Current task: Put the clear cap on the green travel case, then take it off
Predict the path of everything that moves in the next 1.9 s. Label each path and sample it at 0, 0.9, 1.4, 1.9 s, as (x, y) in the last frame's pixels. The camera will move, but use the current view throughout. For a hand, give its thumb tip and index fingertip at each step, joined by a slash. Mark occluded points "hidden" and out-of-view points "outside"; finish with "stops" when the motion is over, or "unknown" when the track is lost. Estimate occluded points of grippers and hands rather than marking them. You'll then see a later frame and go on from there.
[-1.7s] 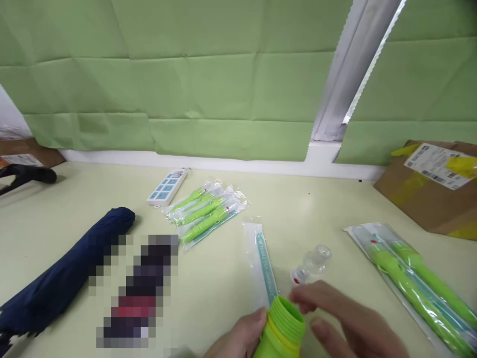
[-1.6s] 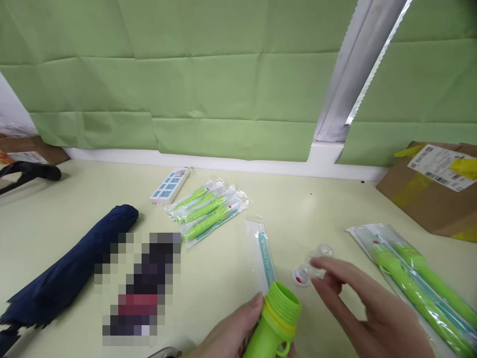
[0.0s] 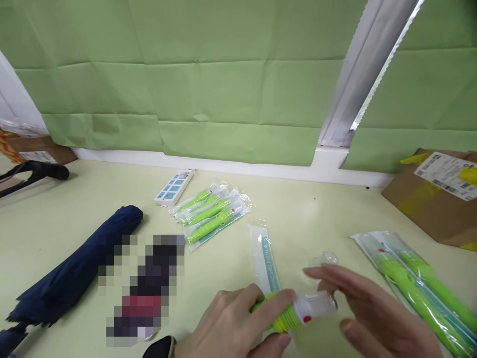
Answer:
clear plastic cap: (325, 262) (331, 285) (310, 300) (309, 300)
translucent insert with red button: (315, 306) (304, 295) (302, 303) (304, 302)
left hand: (283, 331)/(293, 292) (271, 326)/(283, 287) (274, 334)/(273, 289) (273, 334)/(275, 292)
right hand: (335, 294)/(325, 264) (324, 290)/(317, 269) (313, 309)/(303, 288) (312, 314)/(304, 273)

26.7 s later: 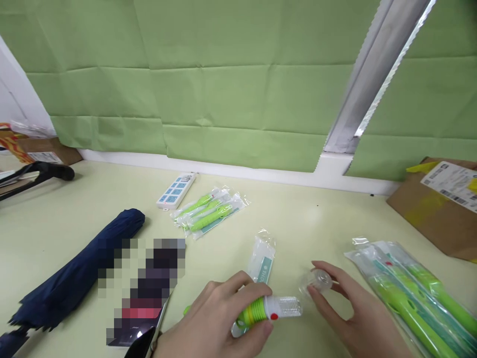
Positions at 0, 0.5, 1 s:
translucent insert with red button: (282, 307) (285, 313) (317, 295)
left hand: (263, 326)/(276, 302) (264, 333)/(270, 304) (262, 325)/(264, 286)
right hand: (314, 285)/(315, 266) (319, 306)/(318, 280) (316, 302)/(314, 288)

